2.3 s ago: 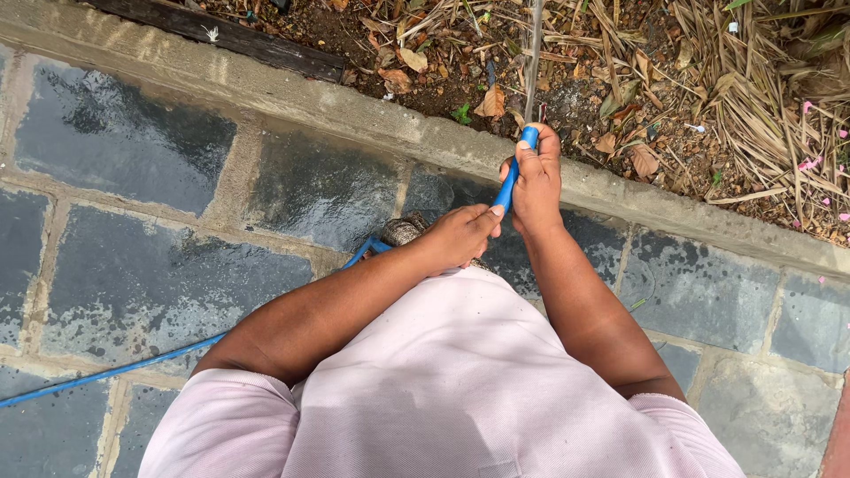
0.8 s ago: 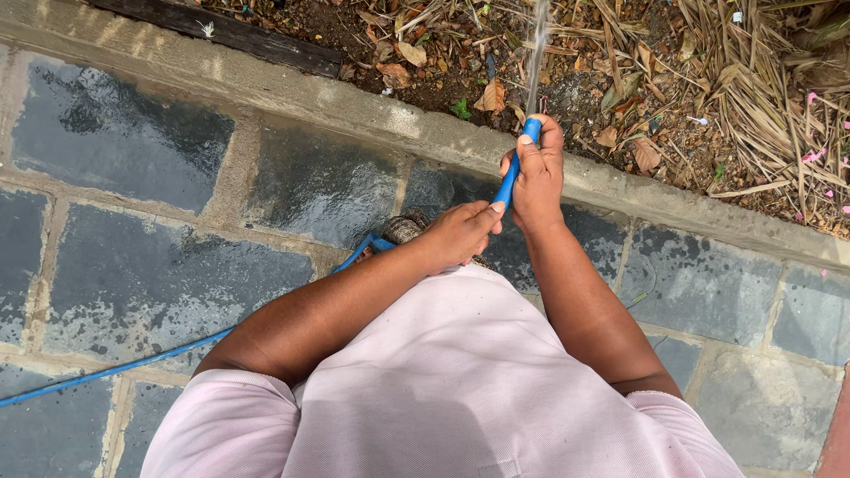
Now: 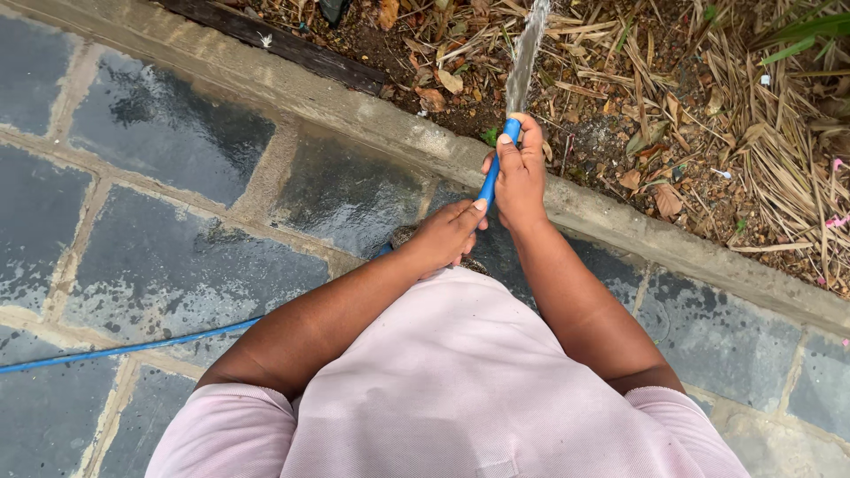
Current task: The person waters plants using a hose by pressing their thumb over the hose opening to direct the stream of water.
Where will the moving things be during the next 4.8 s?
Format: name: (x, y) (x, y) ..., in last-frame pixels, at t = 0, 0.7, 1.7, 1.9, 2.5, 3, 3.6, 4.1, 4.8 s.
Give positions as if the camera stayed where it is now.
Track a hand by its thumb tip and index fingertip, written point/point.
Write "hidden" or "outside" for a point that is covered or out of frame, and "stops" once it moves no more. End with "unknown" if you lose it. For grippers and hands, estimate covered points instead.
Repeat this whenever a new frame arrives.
blue garden hose: (490, 182) (390, 58) outside outside outside outside outside outside (203, 74)
left hand: (482, 203)/(483, 229) (395, 107)/(403, 130) outside/(293, 1) outside outside outside outside (138, 49)/(173, 64) (207, 126)/(232, 139)
right hand: (506, 136)/(511, 116) (372, 51)/(380, 3) outside outside outside outside outside outside (172, 29)/outside

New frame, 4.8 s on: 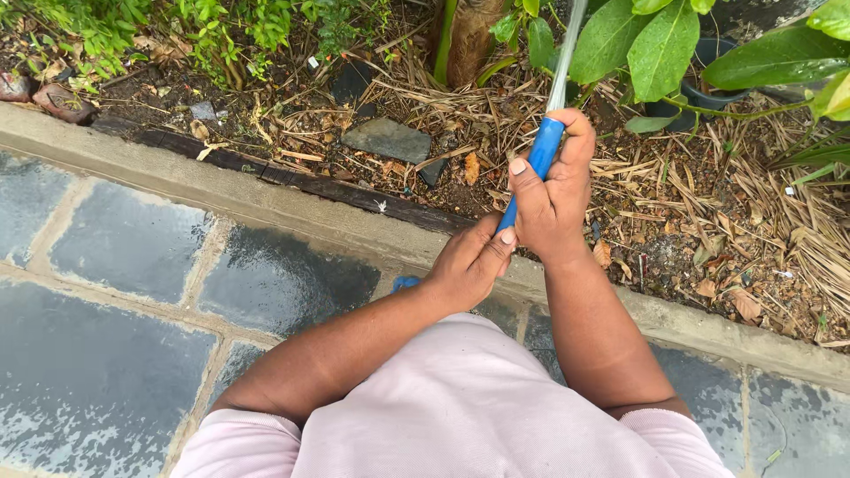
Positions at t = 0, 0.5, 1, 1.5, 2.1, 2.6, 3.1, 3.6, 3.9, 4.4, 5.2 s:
blue garden hose: (522, 190) (503, 186) (504, 164) (503, 158) (489, 166) (488, 183) (492, 185) (492, 182) (494, 183) (490, 189) (485, 170)
left hand: (513, 230)/(514, 244) (495, 226)/(497, 244) (499, 204)/(501, 224) (498, 195)/(502, 214) (490, 197)/(494, 219) (486, 204)/(492, 225) (490, 205)/(494, 228) (490, 204)/(494, 226) (491, 205)/(495, 228) (489, 207)/(494, 229) (486, 198)/(491, 219)
right hand: (515, 160)/(554, 114) (497, 165)/(519, 126) (495, 142)/(517, 104) (493, 135)/(512, 101) (483, 148)/(493, 118) (481, 166)/(489, 144) (487, 172)/(495, 149) (489, 165)/(498, 142) (490, 169)/(498, 144) (485, 177)/(492, 157) (480, 154)/(489, 126)

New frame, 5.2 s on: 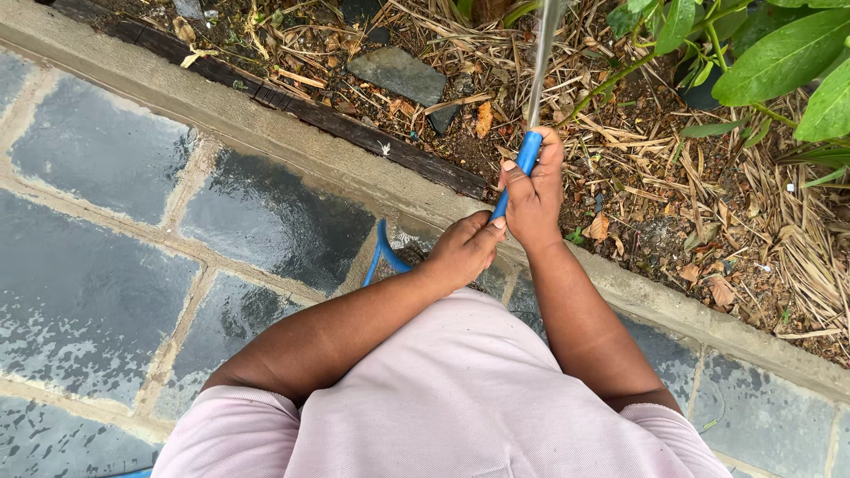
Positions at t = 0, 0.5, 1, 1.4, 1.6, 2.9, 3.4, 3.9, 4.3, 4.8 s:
blue garden hose: (510, 186) (509, 187) (508, 189) (504, 187) (499, 190) (538, 193) (502, 190) (465, 176) (443, 169) (449, 168)
left hand: (504, 221)/(502, 241) (503, 221)/(502, 242) (501, 224)/(501, 244) (498, 218)/(500, 242) (495, 216)/(498, 240) (522, 214)/(508, 248) (532, 154)/(516, 72) (491, 139)/(506, 92) (459, 143)/(471, 107) (466, 220)/(473, 125)
right hand: (508, 165)/(528, 134) (508, 164)/(527, 131) (506, 169)/(523, 136) (500, 167)/(515, 137) (493, 170)/(504, 142) (558, 177)/(522, 162) (504, 173)/(478, 154) (467, 150)/(448, 160) (438, 151)/(423, 158) (431, 177)/(433, 158)

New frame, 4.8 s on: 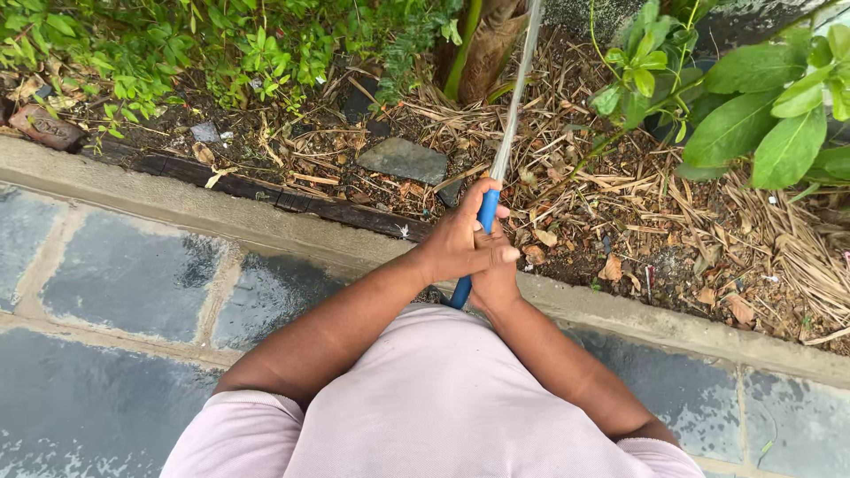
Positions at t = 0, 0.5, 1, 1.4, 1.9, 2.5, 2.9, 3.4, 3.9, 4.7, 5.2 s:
blue garden hose: (485, 220) (485, 225) (494, 231) (498, 232) (493, 235) (491, 238) (493, 241) (497, 242) (494, 243) (482, 231) (493, 219)
left hand: (512, 257)/(495, 183) (503, 239)/(497, 187) (507, 243)/(510, 198) (510, 244)/(512, 201) (508, 240)/(503, 208) (507, 240)/(499, 212) (507, 244)/(502, 217) (509, 244)/(507, 217) (502, 246)/(499, 224) (493, 236)/(487, 209) (507, 227)/(505, 191)
right hand: (471, 232)/(469, 216) (482, 227)/(468, 215) (491, 233)/(476, 218) (492, 236)/(478, 223) (493, 232)/(478, 240) (491, 236)/(475, 255) (488, 242)/(476, 257) (486, 251)/(479, 260) (480, 253)/(474, 260) (479, 236)/(465, 252) (489, 223)/(475, 215)

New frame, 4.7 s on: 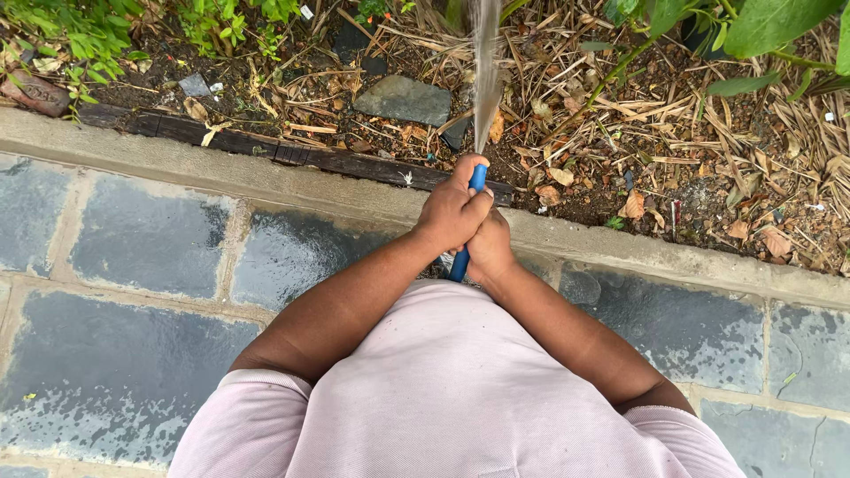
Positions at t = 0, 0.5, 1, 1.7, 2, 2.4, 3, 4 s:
blue garden hose: (475, 189) (486, 175) (493, 157) (479, 182) (481, 176) (500, 129) (527, 124) (531, 139)
left hand: (486, 193)/(481, 165) (500, 184)/(497, 143) (508, 166)/(509, 123) (491, 184)/(491, 155) (480, 171)/(458, 134) (486, 186)/(482, 195) (516, 182)/(504, 184) (518, 195)/(512, 211)
right hand: (473, 194)/(459, 211) (482, 180)/(468, 172) (490, 164)/(479, 143) (477, 185)/(462, 201) (482, 166)/(464, 177) (506, 71)/(517, 37) (559, 43)/(558, 24) (557, 71)/(566, 44)

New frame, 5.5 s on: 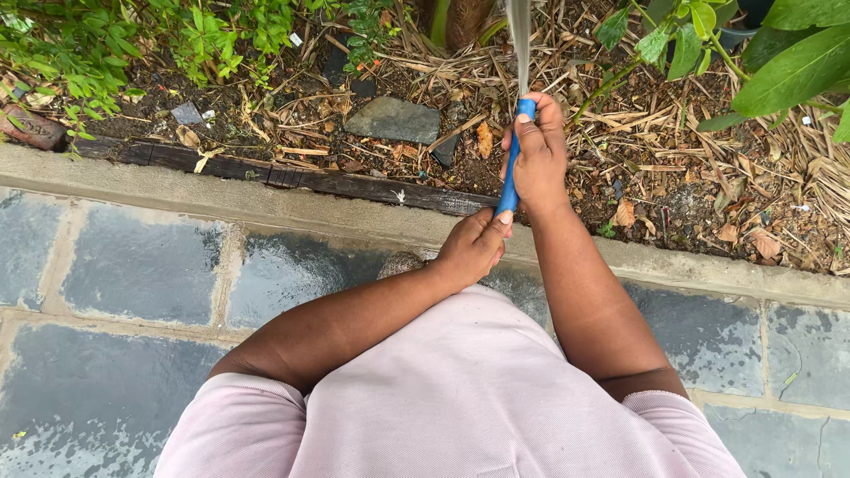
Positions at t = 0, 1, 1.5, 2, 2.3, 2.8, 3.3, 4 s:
blue garden hose: (511, 170) (514, 174) (522, 178) (514, 180) (507, 179) (492, 176) (500, 169) (501, 164)
right hand: (521, 118)/(521, 102) (521, 133)/(518, 123) (533, 134)/(531, 126) (518, 141)/(517, 133) (508, 138)/(506, 131) (491, 138)/(487, 132) (506, 126)/(504, 117) (509, 117)/(512, 100)

